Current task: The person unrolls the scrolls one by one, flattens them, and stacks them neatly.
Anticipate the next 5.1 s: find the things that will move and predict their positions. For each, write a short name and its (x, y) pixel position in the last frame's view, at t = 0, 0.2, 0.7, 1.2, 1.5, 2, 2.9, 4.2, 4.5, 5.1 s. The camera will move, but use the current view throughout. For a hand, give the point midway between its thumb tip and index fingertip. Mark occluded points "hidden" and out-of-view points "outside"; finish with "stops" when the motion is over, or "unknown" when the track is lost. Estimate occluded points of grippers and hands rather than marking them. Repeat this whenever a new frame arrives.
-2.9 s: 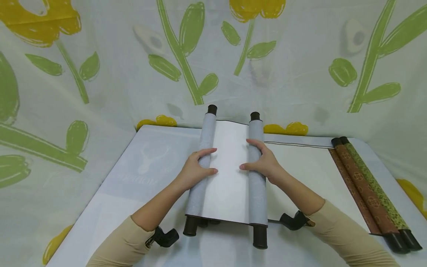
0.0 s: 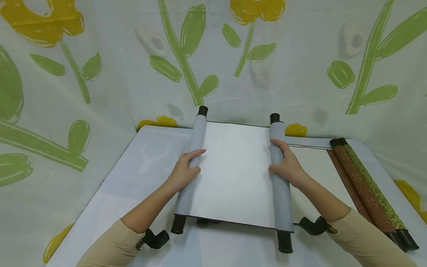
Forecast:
gray scroll with white paper and black end caps: (234, 173) (237, 172) (240, 174) (239, 174) (240, 175) (240, 176) (242, 176) (243, 178) stops
left hand: (199, 160) (198, 160) (200, 160) (194, 160) (196, 161) (191, 161) (188, 160) (183, 160) stops
right hand: (271, 154) (275, 153) (281, 154) (283, 154) (282, 155) (283, 156) (292, 156) (299, 156) stops

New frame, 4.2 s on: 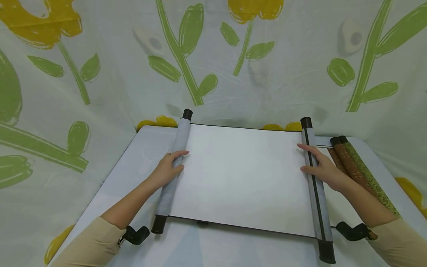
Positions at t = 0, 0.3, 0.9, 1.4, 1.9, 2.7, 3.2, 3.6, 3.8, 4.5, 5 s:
gray scroll with white paper and black end caps: (243, 177) (243, 178) (242, 178) (243, 179) (242, 179) (240, 179) (242, 179) (244, 180) (245, 180) (254, 180) (262, 180)
left hand: (183, 159) (181, 160) (181, 160) (176, 160) (177, 161) (170, 160) (170, 160) (171, 161) (171, 161) (180, 162) (192, 162)
right hand: (299, 155) (301, 156) (300, 158) (306, 159) (306, 159) (310, 157) (313, 156) (315, 156) (317, 156) (324, 157) (331, 161)

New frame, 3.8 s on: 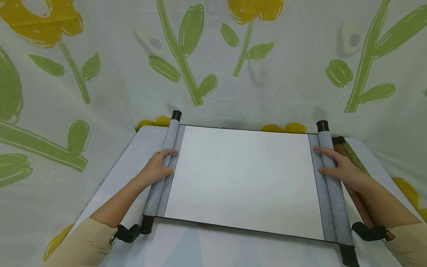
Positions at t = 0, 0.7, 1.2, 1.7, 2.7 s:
gray scroll with white paper and black end caps: (245, 179) (253, 179) (262, 179) (267, 182) hidden
left hand: (171, 160) (180, 161) (191, 162) (197, 164) unknown
right hand: (316, 156) (323, 157) (330, 161) (332, 167) unknown

